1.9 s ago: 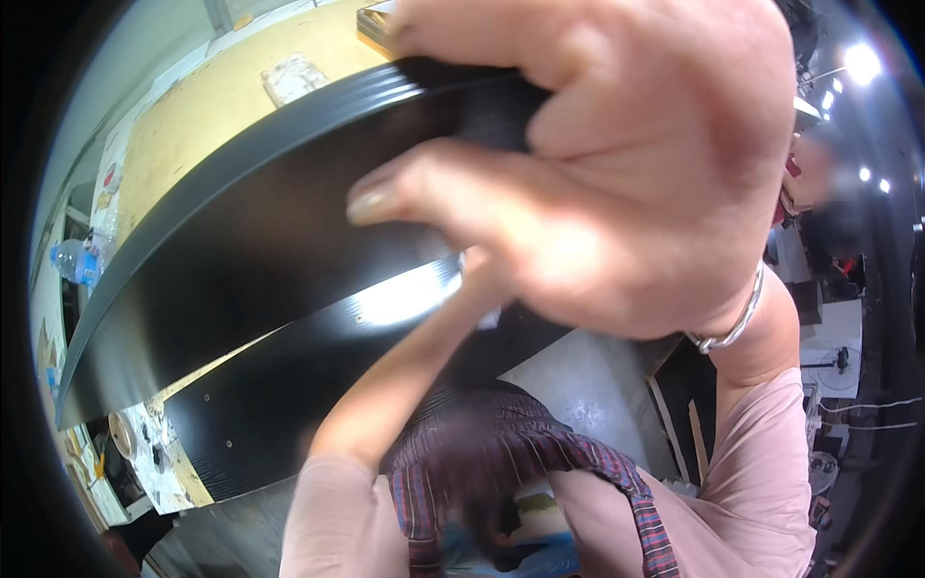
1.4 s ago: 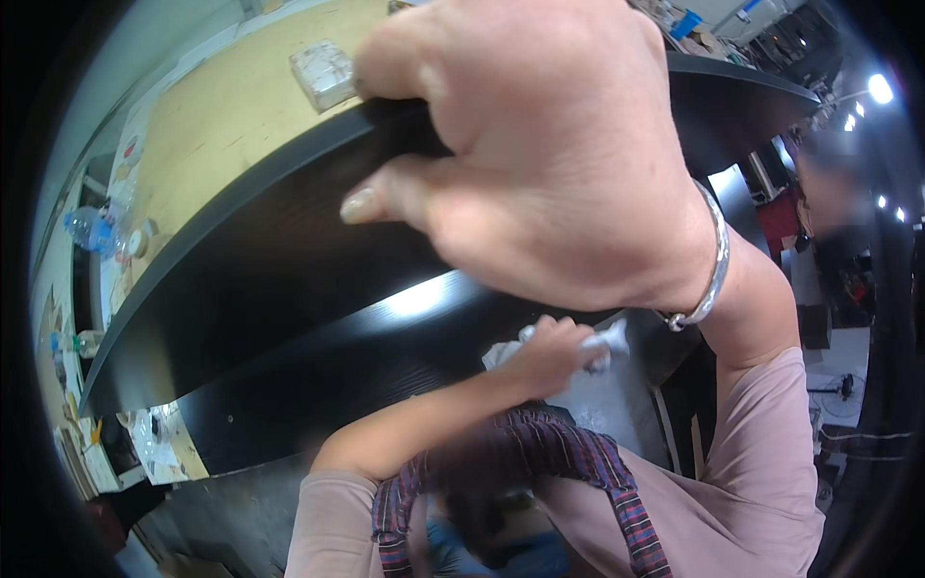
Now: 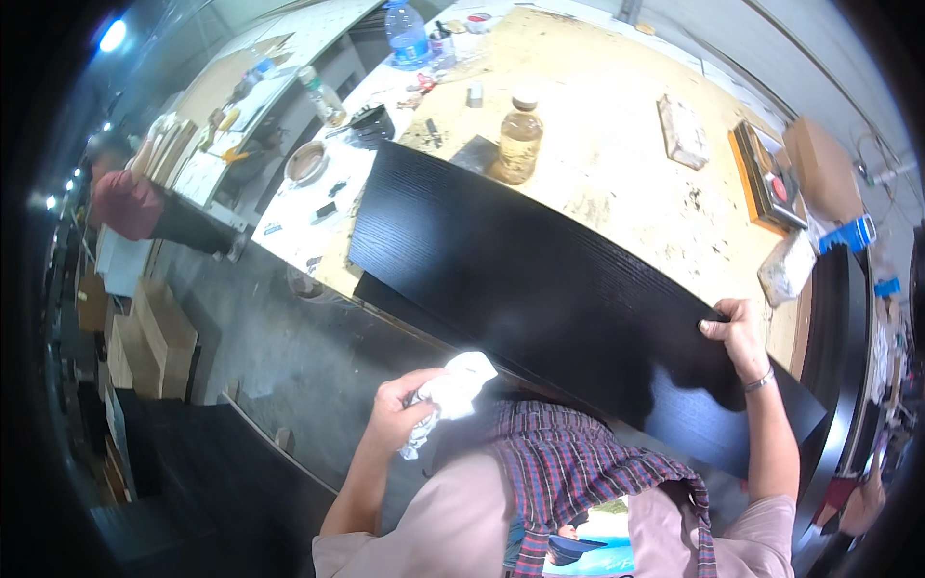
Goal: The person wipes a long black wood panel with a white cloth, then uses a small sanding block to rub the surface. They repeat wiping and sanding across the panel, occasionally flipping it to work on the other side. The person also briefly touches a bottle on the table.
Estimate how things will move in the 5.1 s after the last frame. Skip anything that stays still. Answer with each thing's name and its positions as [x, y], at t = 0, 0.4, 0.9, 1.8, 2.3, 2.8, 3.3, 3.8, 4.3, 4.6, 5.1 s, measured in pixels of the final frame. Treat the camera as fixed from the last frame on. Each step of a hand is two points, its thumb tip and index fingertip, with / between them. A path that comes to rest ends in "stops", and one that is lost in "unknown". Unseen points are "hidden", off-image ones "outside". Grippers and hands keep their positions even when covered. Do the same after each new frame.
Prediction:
long black wood panel: [564, 296] [550, 304] [551, 306] [558, 319] [558, 319] [558, 319] [574, 343] stops
white cloth: [451, 390] [531, 312] [567, 337] [437, 276] [429, 260] [391, 278] [350, 279] [350, 282] [658, 461] [666, 310] [726, 403]
left hand: [433, 407]/[446, 375] [521, 343]/[538, 311] [582, 359]/[607, 343] [447, 304]/[460, 275] [451, 283]/[438, 247] [372, 306]/[391, 279] [352, 266]/[346, 241] [356, 257]/[348, 234] [661, 471]/[686, 472] [667, 336]/[681, 311] [723, 439]/[745, 428]
right hand: [701, 330]/[706, 327] [663, 319]/[674, 322] [633, 307]/[644, 284] [622, 304]/[638, 297] [619, 302]/[637, 300] [617, 304]/[635, 301] [738, 355]/[762, 349] [757, 414]/[762, 420] [762, 410]/[763, 421] [758, 405]/[762, 414] [758, 408]/[756, 412]

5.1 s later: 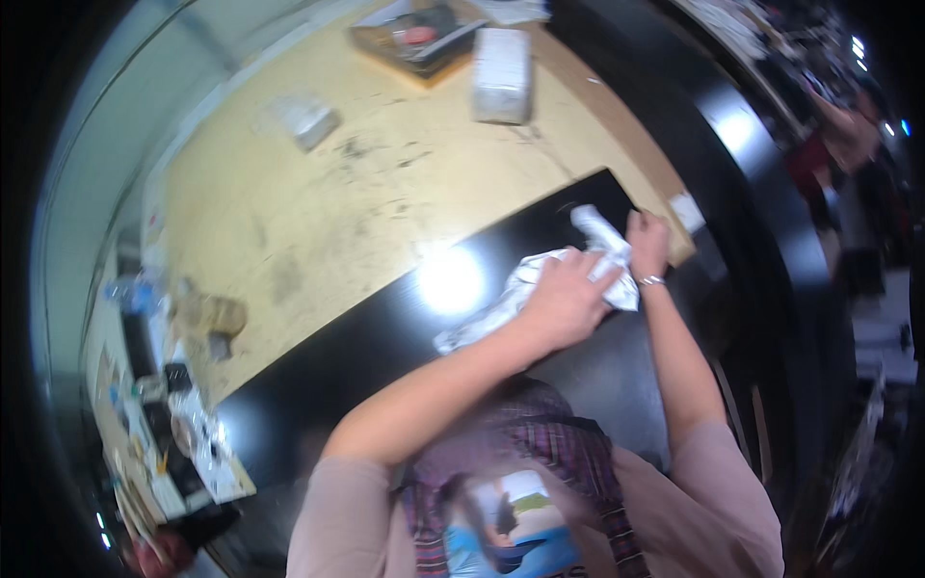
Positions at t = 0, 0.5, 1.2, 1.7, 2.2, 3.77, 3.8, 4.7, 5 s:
white cloth: [564, 275] [297, 431] [288, 441] [304, 458] [287, 436] [298, 439] [298, 440] [305, 447] [298, 441]
small sanding block: [213, 447] [213, 447] [213, 447] [218, 451] [197, 408] [215, 387] [220, 392] [228, 391] [273, 353]
left hand: [600, 307]/[615, 270] [320, 451]/[300, 426] [306, 455]/[285, 438] [319, 457]/[300, 442] [310, 456]/[287, 439] [322, 463]/[298, 447] [322, 463]/[298, 447] [324, 466]/[303, 448] [318, 472]/[301, 453]
right hand: [631, 215]/[637, 217] [653, 210]/[666, 210] [224, 416]/[214, 412] [228, 450]/[227, 453] [199, 409]/[198, 404] [223, 389]/[220, 388] [225, 390]/[222, 388] [232, 396]/[235, 384] [279, 359]/[284, 350]

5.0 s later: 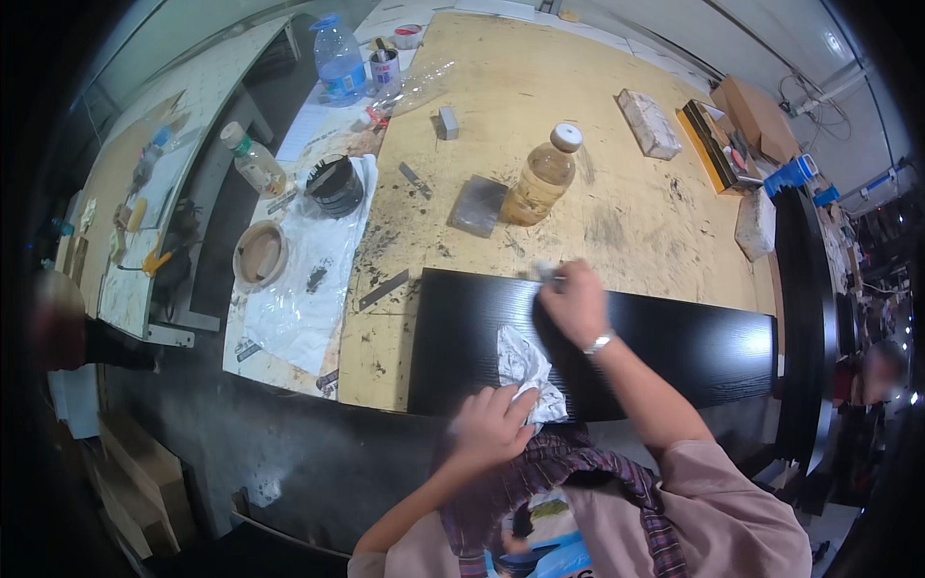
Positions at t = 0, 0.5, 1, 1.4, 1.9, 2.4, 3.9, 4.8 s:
white cloth: [528, 379] [520, 386] [594, 372] [622, 342] [620, 335] [619, 332] stops
small sanding block: [549, 275] [571, 290] [747, 308] [742, 310] [771, 312] [781, 308] [779, 409] [761, 398]
left hand: [524, 423]/[534, 394] [507, 413]/[513, 387] [588, 372]/[586, 348] [623, 339]/[633, 306] [618, 337]/[627, 306] [616, 334]/[625, 305] [608, 328]/[613, 300] [616, 323]/[623, 298]
right hand: [547, 284]/[556, 279] [559, 304]/[568, 301] [736, 311]/[738, 315] [728, 314]/[727, 315] [762, 314]/[763, 313] [769, 309]/[767, 311] [770, 417]/[773, 411] [744, 406]/[755, 392]

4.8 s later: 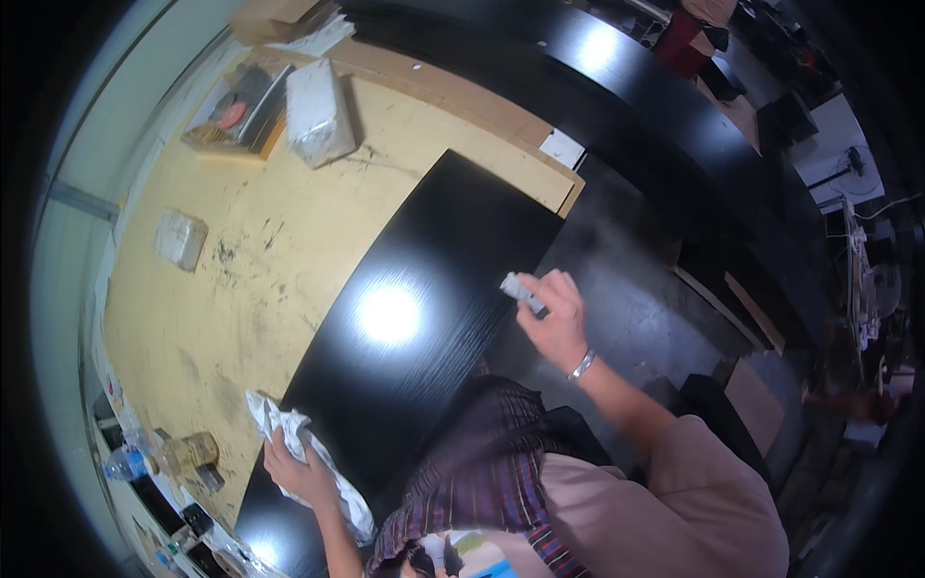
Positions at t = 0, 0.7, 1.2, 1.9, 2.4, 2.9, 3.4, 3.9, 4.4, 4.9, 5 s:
white cloth: [303, 455] [261, 572] outside outside [263, 571] [286, 554] [320, 531] [353, 486] [373, 438] [580, 202] [477, 224]
small sanding block: [522, 292] [364, 514] outside outside outside [260, 555] [254, 563] stops
left hand: [299, 442]/[277, 430] outside/[239, 572] outside outside outside/[269, 572] [271, 566]/[252, 565] [267, 569]/[255, 562] [264, 569]/[258, 561] [269, 522]/[266, 512] [312, 442]/[296, 425] [314, 436]/[300, 420]
right hand: [526, 304]/[520, 275] [373, 515]/[360, 506] outside/[312, 577] outside outside/[274, 567] [316, 568]/[283, 560] [324, 531]/[303, 530] [357, 488]/[340, 483] [381, 456]/[370, 454] [563, 195]/[560, 178] [456, 257]/[442, 238]

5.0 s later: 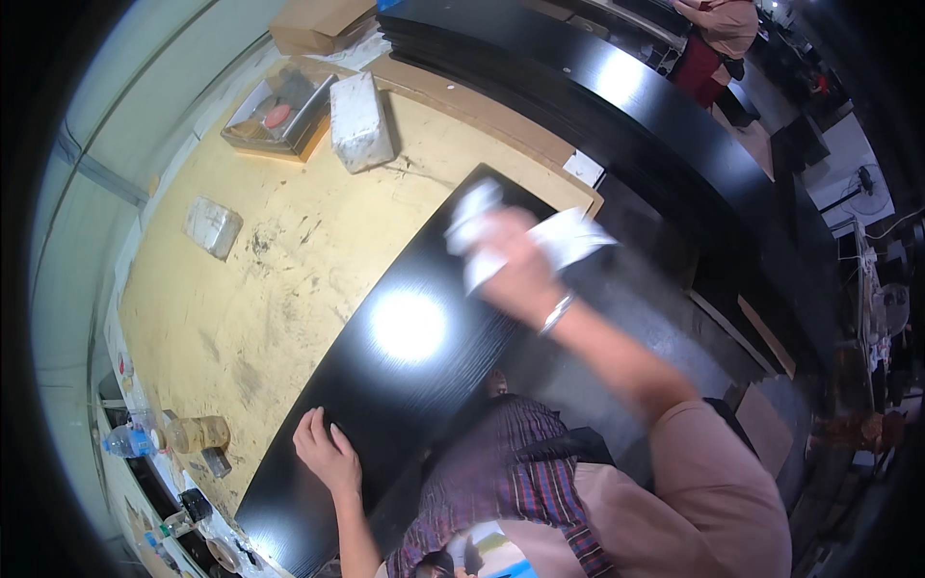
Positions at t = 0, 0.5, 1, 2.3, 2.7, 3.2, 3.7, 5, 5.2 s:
white cloth: [506, 231] [538, 177] [563, 176] [339, 385] [275, 468] [495, 278] [354, 396] [366, 418] [289, 521]
left hand: [331, 428]/[319, 410] [330, 431]/[317, 413] [325, 433]/[314, 416] [384, 374]/[355, 349] [286, 447]/[265, 443] [532, 326]/[541, 293] [337, 402]/[330, 386] [399, 432]/[379, 409] [313, 526]/[289, 524]
right hand: [485, 261]/[473, 242] [511, 168]/[505, 154] [561, 185]/[555, 160] [490, 386]/[441, 335] [475, 378]/[438, 354] [595, 278]/[590, 253] [512, 276]/[518, 268] [474, 401]/[429, 363] [472, 390]/[430, 361]

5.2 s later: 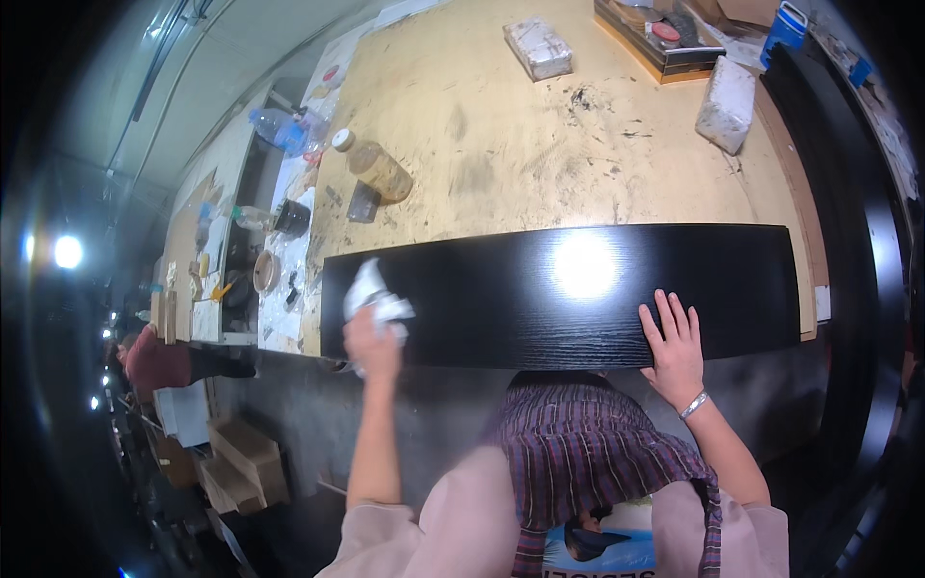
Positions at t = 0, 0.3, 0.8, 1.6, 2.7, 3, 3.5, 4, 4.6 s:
white cloth: [373, 303] [387, 280] [485, 235] [479, 239] [473, 241] [444, 273] [434, 289] [443, 290] [331, 369]
left hand: [387, 326]/[371, 305] [389, 286]/[376, 268] [497, 247]/[498, 220] [486, 251]/[485, 232] [478, 256]/[475, 235] [437, 282]/[438, 267] [445, 304]/[436, 284] [430, 302]/[424, 282] [316, 352]/[317, 350]
right hand: [638, 358]/[644, 309] [643, 347]/[637, 310] [598, 376]/[601, 358] [622, 346]/[614, 359] [615, 353]/[610, 362] [611, 359]/[608, 372] [622, 364]/[614, 379] [624, 367]/[621, 375] [663, 365]/[656, 374]

